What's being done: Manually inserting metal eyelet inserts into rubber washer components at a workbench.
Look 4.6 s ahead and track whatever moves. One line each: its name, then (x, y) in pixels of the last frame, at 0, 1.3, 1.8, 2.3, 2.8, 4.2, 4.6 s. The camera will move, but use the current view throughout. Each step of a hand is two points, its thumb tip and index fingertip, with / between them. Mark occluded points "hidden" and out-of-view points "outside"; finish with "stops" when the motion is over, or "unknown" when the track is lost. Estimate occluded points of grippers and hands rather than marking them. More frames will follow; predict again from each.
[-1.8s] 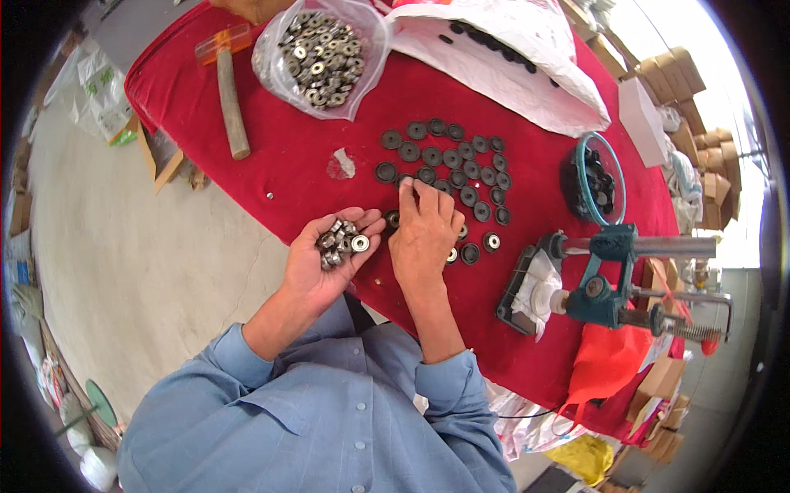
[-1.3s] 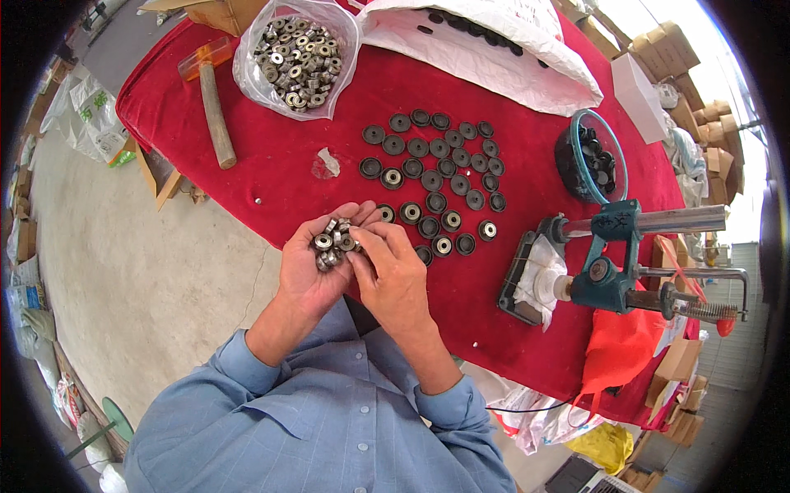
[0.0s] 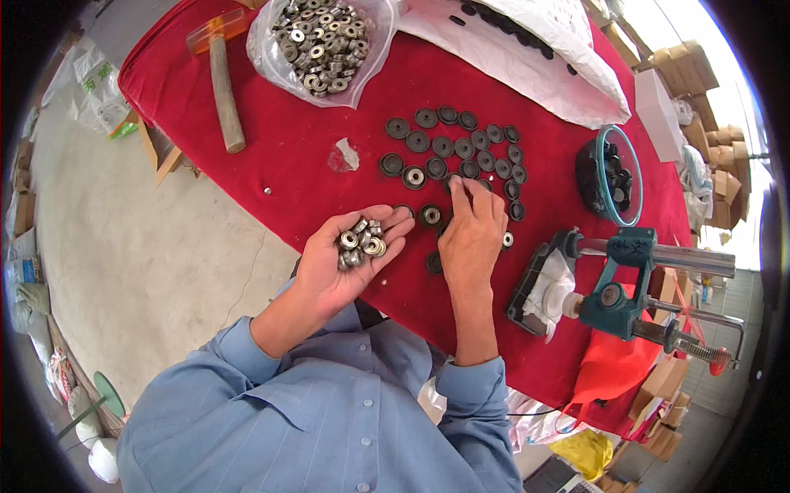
metal eyelet insert: hidden hidden hidden hidden (443, 257) (481, 193) (481, 194)
right hand: (455, 217)/(457, 181) (492, 215)/(500, 201) (497, 233)/(500, 210) (446, 268)/(436, 246) (450, 268)/(442, 242) (485, 216)/(483, 196) (382, 256)/(380, 235)

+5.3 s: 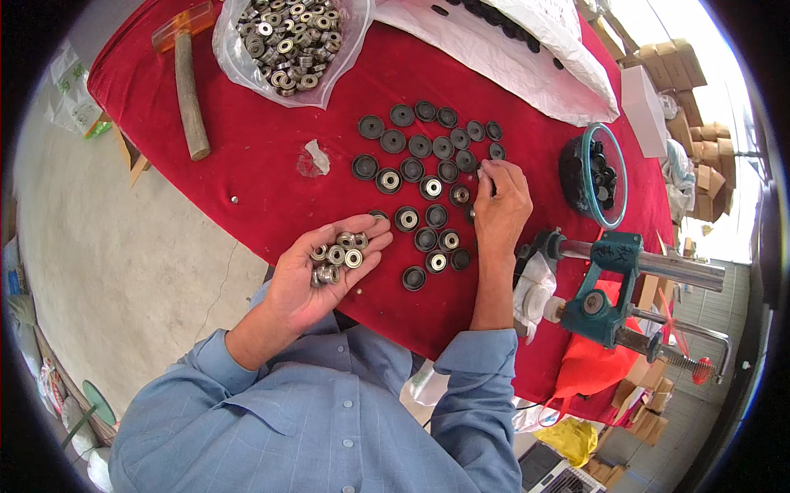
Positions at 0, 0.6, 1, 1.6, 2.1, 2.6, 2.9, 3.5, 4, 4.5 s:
metal eyelet insert: hidden hidden hidden hidden (452, 197) (499, 172) stops
right hand: (483, 174)/(485, 162) (482, 198)/(485, 166) (481, 202)/(486, 169) (418, 236)/(411, 206) (455, 211)/(457, 192) (505, 182)/(506, 169) (506, 182)/(506, 167) (506, 198)/(506, 169) (471, 220)/(476, 191) (356, 262)/(349, 232)

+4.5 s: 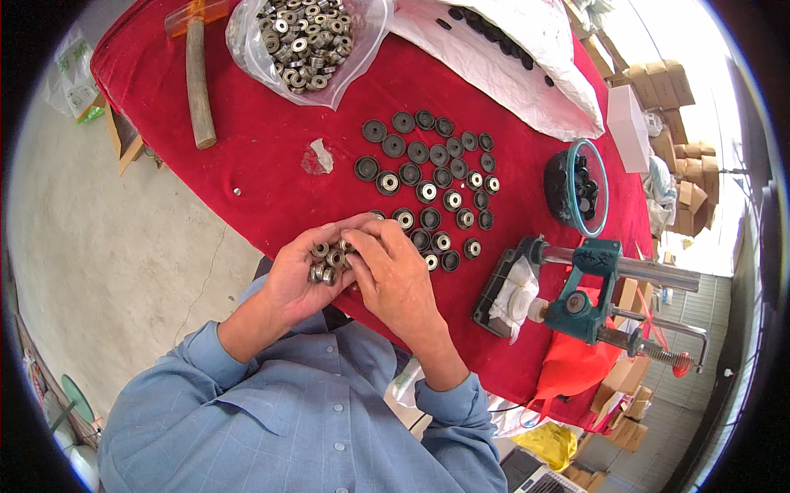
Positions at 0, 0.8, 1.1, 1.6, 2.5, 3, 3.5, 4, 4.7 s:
metal eyelet insert: (346, 245) (462, 173) stops
metal eyelet insert: hidden hidden hidden hidden hidden hidden (337, 247) (479, 142) (472, 142)
right hand: (353, 259)/(349, 230) (463, 177)/(465, 170) (462, 195)/(461, 170) (382, 254)/(389, 224) (491, 166)/(494, 158) (494, 184)/(492, 161) (349, 264)/(343, 238) (480, 143)/(488, 136) (479, 170)/(478, 148)

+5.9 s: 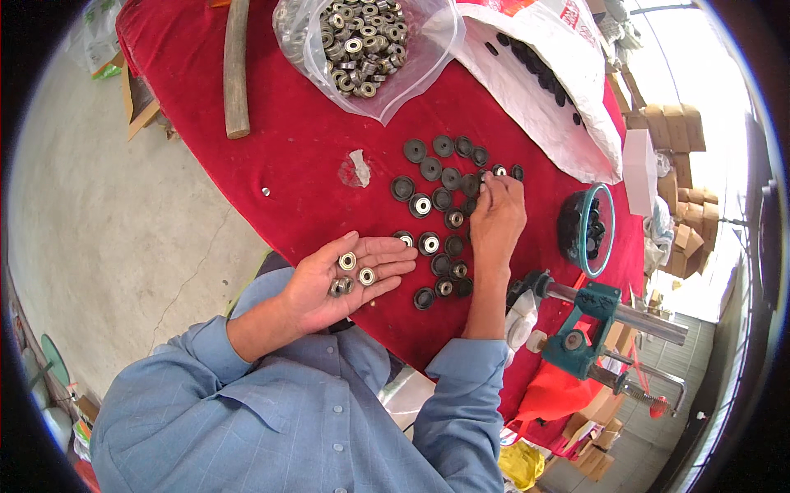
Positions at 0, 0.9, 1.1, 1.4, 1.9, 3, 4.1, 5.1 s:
handful of metal eyelets: (349, 275) (342, 270) (345, 273) (345, 276) (346, 271) (339, 269) (334, 264) hidden
metal eyelet insert: hidden (431, 238) (480, 185) (468, 181) stops
metal eyelet insert: hidden hidden hidden hidden hidden (367, 279) (444, 170) (444, 170)
left hand: (355, 229)/(405, 244) (352, 226)/(400, 234) (357, 227)/(407, 237) (356, 227)/(407, 240) (357, 226)/(406, 237) (339, 222)/(386, 233) (341, 222)/(386, 232) (374, 222)/(395, 227)
right hand: (487, 187)/(489, 173) (429, 242)/(438, 229) (479, 194)/(488, 185) (473, 190)/(477, 175) (472, 216)/(473, 184) (370, 282)/(378, 261) (385, 269)/(395, 248) (364, 280)/(373, 268)

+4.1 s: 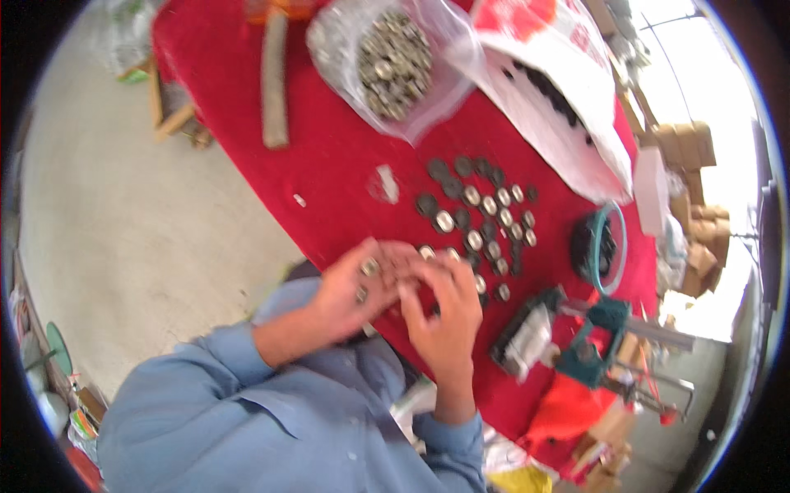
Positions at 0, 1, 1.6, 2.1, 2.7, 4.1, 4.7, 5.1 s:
metal eyelet insert: hidden (392, 296) (484, 262) (487, 199) (460, 195) (460, 202) stops
metal eyelet insert: hidden hidden hidden (373, 227) hidden (433, 172) (431, 163) (431, 164)
left hand: (375, 240)/(416, 252) (405, 242)/(424, 248) (381, 227)/(392, 220) (372, 232)/(382, 218) (376, 236)/(385, 222) (430, 187)/(440, 172) (417, 177)/(435, 169) (406, 183)/(437, 168)
right hand: (413, 285)/(424, 267) (393, 294)/(403, 283) (472, 278)/(485, 267) (483, 208)/(495, 193) (458, 218)/(459, 197) (501, 273)/(507, 252) (491, 290)/(498, 274) (496, 291)/(502, 275)

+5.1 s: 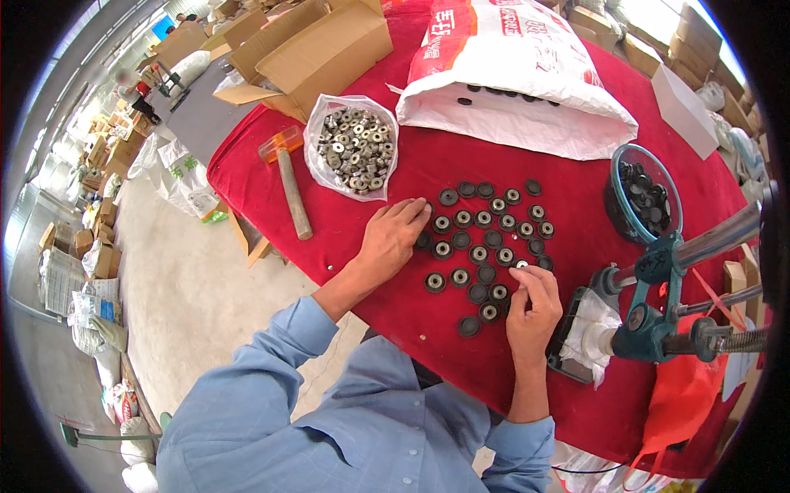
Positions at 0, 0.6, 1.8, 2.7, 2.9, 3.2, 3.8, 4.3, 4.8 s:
left hand: (409, 230)/(427, 207) (373, 160)/(372, 155) (443, 200)/(446, 191) (429, 217)/(447, 198) (430, 211)/(443, 197) (451, 229)/(447, 185) (493, 210)/(497, 172) (527, 223)/(542, 196) (521, 231)/(540, 213)
right hand: (523, 289)/(516, 270) (529, 284)/(523, 269) (527, 286)/(522, 273) (541, 291)/(536, 272) (561, 279)/(562, 259) (563, 276)/(569, 253) (565, 272)/(566, 252) (569, 271)/(570, 251) (547, 262)/(565, 235)

